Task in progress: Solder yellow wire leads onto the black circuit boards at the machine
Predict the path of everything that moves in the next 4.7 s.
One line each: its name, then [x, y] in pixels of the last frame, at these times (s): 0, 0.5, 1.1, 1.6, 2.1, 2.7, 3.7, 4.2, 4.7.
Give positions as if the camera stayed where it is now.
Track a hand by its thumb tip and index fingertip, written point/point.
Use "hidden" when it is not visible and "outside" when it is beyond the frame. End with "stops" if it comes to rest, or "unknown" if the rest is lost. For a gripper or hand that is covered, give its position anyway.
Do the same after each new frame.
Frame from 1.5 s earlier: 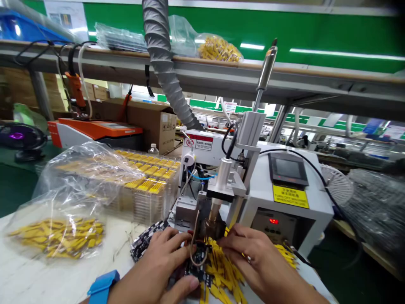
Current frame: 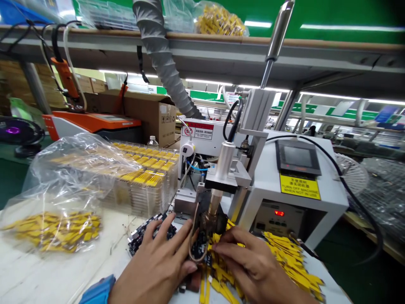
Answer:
left hand: [186, 258]/[199, 234] [185, 261]/[205, 243] [188, 258]/[207, 243] [187, 257]/[205, 243] [187, 257]/[208, 244] [180, 263]/[208, 249] [188, 259]/[209, 254] [194, 262]/[202, 236] [192, 259]/[201, 237]

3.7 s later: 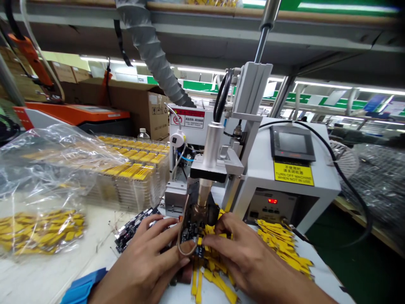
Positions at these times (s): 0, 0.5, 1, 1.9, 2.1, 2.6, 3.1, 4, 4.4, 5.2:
black circuit board: [192, 240] [191, 241] [191, 242] [188, 248] [187, 248] [188, 246] [187, 252] stops
yellow wire lead: [208, 245] [209, 246] [208, 247] [208, 249] [208, 248] [206, 247] [213, 254] [208, 261] stops
yellow wire lead: hidden hidden hidden hidden hidden hidden hidden [214, 229] [208, 238] [205, 243]
left hand: [179, 253]/[200, 246] [184, 255]/[193, 229] [183, 252]/[192, 230] [182, 259]/[190, 232] [181, 258]/[188, 229] [182, 257]/[189, 229] [187, 272]/[192, 233] [181, 274]/[191, 239] [182, 271]/[194, 234] [182, 271]/[192, 238]
right hand: [220, 248]/[200, 246] [223, 248]/[205, 249] [222, 247]/[205, 245] [219, 250]/[206, 246] [218, 250]/[205, 246] [218, 251]/[202, 246] [243, 230]/[241, 240] [223, 241]/[211, 246] [213, 244]/[199, 243] [217, 248]/[202, 247]

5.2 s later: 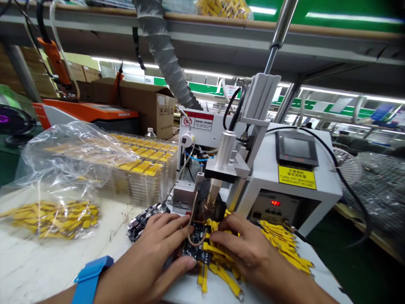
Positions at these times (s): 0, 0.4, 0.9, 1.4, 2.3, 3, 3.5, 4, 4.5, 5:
black circuit board: [196, 245] [196, 246] [196, 248] [196, 247] [191, 272] hidden hidden hidden hidden hidden
yellow wire lead: [216, 250] [216, 250] [216, 250] [216, 250] [218, 269] hidden hidden hidden hidden hidden
yellow wire lead: [211, 236] [211, 236] [212, 237] [212, 236] [219, 250] hidden hidden hidden hidden hidden
black circuit board: hidden hidden hidden hidden hidden [164, 240] [194, 251] [197, 253] stops
yellow wire lead: hidden hidden hidden hidden hidden hidden hidden [225, 246] [215, 248] [215, 249]
left hand: [191, 260]/[200, 231] [191, 259]/[198, 231] [191, 261]/[198, 229] [190, 258]/[199, 229] [178, 238]/[191, 226] [164, 251]/[180, 221] [195, 259]/[212, 229] [187, 260]/[204, 235] [190, 259]/[202, 233] [189, 259]/[205, 239]
right hand: [223, 242]/[208, 240] [221, 242]/[210, 242] [222, 242]/[210, 241] [223, 243]/[208, 238] [214, 256]/[209, 258] [286, 247]/[281, 257] unknown

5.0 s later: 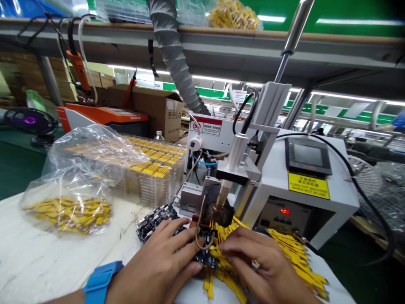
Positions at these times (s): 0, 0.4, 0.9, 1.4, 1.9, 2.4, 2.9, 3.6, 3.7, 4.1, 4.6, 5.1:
black circuit board: [206, 255] [205, 256] [206, 256] [206, 249] [206, 246] [205, 241] stops
yellow wire lead: [223, 253] [220, 254] [220, 256] [220, 256] [222, 248] [223, 244] stops
left hand: [197, 262]/[212, 242] [196, 264]/[211, 246] [196, 265]/[210, 246] [190, 274]/[210, 249] [197, 252]/[208, 235] [197, 249]/[208, 225] [197, 247]/[213, 242] [199, 249]/[207, 230] [200, 249]/[207, 230] [200, 252]/[206, 231] [198, 253]/[207, 230] [199, 253]/[202, 221]
right hand: [233, 254]/[218, 257] [232, 257]/[215, 256] [238, 258]/[217, 257] [236, 260]/[214, 256] [234, 251]/[217, 249] [233, 247]/[218, 245] [233, 245]/[218, 244] [230, 247]/[217, 242] [229, 246]/[217, 242] stops

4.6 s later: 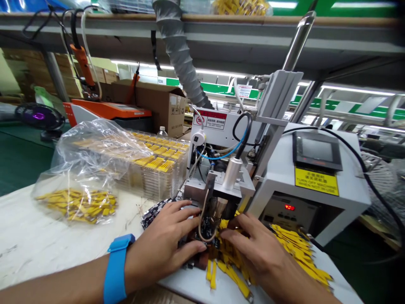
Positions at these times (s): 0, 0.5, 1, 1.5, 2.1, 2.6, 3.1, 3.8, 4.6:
black circuit board: [208, 234] [207, 233] [207, 233] [205, 242] stops
yellow wire lead: [225, 238] [224, 237] [231, 236] [230, 245] [227, 247] stops
yellow wire lead: hidden hidden hidden hidden [260, 230] [242, 234] [225, 236] stops
left hand: [201, 245]/[209, 223] [201, 245]/[205, 215] [201, 243]/[209, 218] [202, 256]/[207, 230] [199, 257]/[207, 232] [199, 254]/[208, 231] stops
right hand: [232, 238]/[219, 238] [232, 240]/[217, 238] [249, 234]/[231, 226] [249, 227]/[249, 235] [259, 227]/[255, 231] [235, 232]/[226, 236] [235, 239]/[220, 237] stops

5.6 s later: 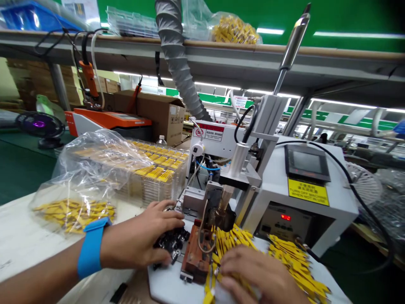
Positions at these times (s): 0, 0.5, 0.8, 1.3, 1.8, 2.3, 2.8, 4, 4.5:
black circuit board: [171, 242] [183, 249] [200, 254] [205, 255] stops
yellow wire lead: hidden hidden hidden [242, 234] [224, 247] [224, 246] [223, 246] [229, 246] [229, 246]
left hand: [170, 251]/[189, 227] [189, 269]/[199, 234] [210, 276]/[217, 239] [199, 268]/[208, 239] [198, 268]/[208, 237] [199, 267]/[210, 238] [200, 267]/[212, 240] [201, 268]/[207, 239] [198, 267]/[205, 235]
right hand: [235, 263]/[224, 268] [255, 238]/[253, 243] [256, 239]/[254, 245] [247, 240]/[242, 246] [234, 249]/[219, 248] [234, 250]/[217, 246] [235, 249]/[220, 249] [250, 241]/[233, 234] [289, 268]/[282, 276]

